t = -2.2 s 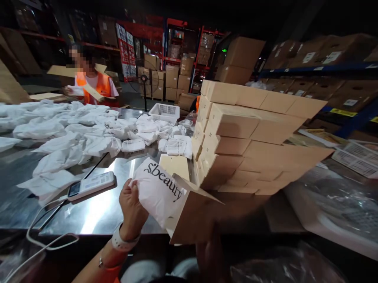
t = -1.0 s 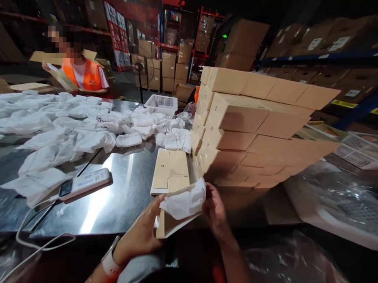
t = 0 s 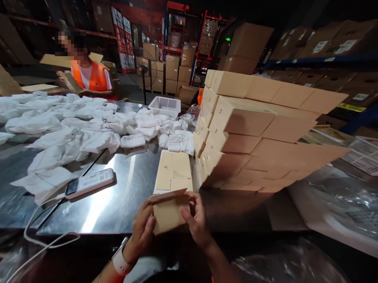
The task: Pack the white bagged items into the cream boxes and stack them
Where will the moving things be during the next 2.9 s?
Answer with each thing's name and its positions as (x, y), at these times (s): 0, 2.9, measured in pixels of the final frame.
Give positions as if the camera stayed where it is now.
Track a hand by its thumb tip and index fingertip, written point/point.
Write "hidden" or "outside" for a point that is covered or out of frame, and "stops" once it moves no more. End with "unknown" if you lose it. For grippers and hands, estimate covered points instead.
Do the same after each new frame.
cream cardboard box: (170, 212) (180, 226)
left hand: (154, 218)/(161, 205) (175, 243)/(179, 235)
right hand: (184, 209)/(185, 203) (179, 257)/(189, 228)

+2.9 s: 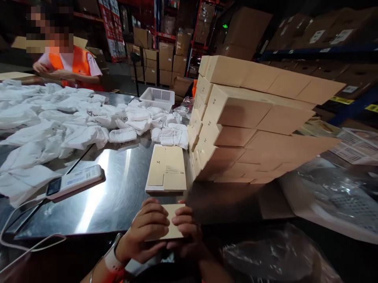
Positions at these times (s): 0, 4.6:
left hand: (166, 241)/(170, 232) (155, 210)/(161, 201)
right hand: (170, 253)/(180, 224) (187, 203)/(179, 198)

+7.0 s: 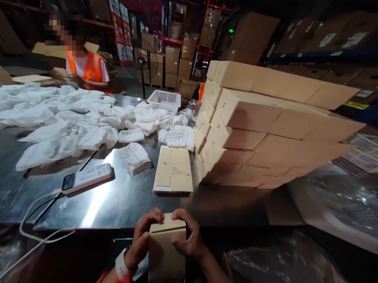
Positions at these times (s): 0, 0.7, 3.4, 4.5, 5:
cream cardboard box: (167, 248) (167, 245) (172, 208) (186, 236) (185, 224)
left hand: (150, 231)/(160, 222) (164, 234)/(168, 229) (156, 202)/(150, 190) (181, 212)/(181, 199) (177, 206)/(171, 184)
right hand: (175, 250)/(175, 213) (175, 242)/(171, 230) (183, 200)/(185, 189) (175, 203)/(169, 204) (193, 196)/(187, 198)

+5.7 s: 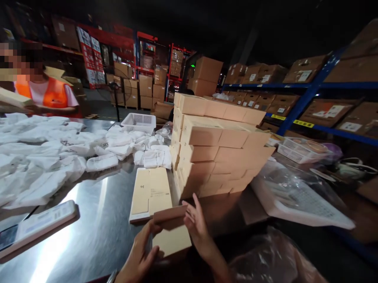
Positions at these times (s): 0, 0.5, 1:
cream cardboard box: (171, 234) (156, 233) (157, 231)
left hand: (158, 242)/(159, 227) (135, 239)/(141, 222) (157, 243)/(162, 230)
right hand: (188, 218)/(193, 196) (171, 252)/(166, 216) (158, 247)/(161, 232)

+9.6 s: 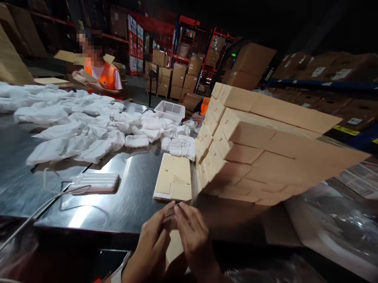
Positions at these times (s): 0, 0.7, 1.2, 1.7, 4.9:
cream cardboard box: (174, 242) (174, 253) (181, 250) (167, 240) hidden
left hand: (168, 226)/(176, 207) (173, 228)/(179, 223) (173, 230)/(178, 206) (155, 243)/(162, 227) (162, 206)/(175, 211)
right hand: (181, 218)/(173, 207) (175, 214)/(167, 211) (190, 211)/(185, 214) unknown

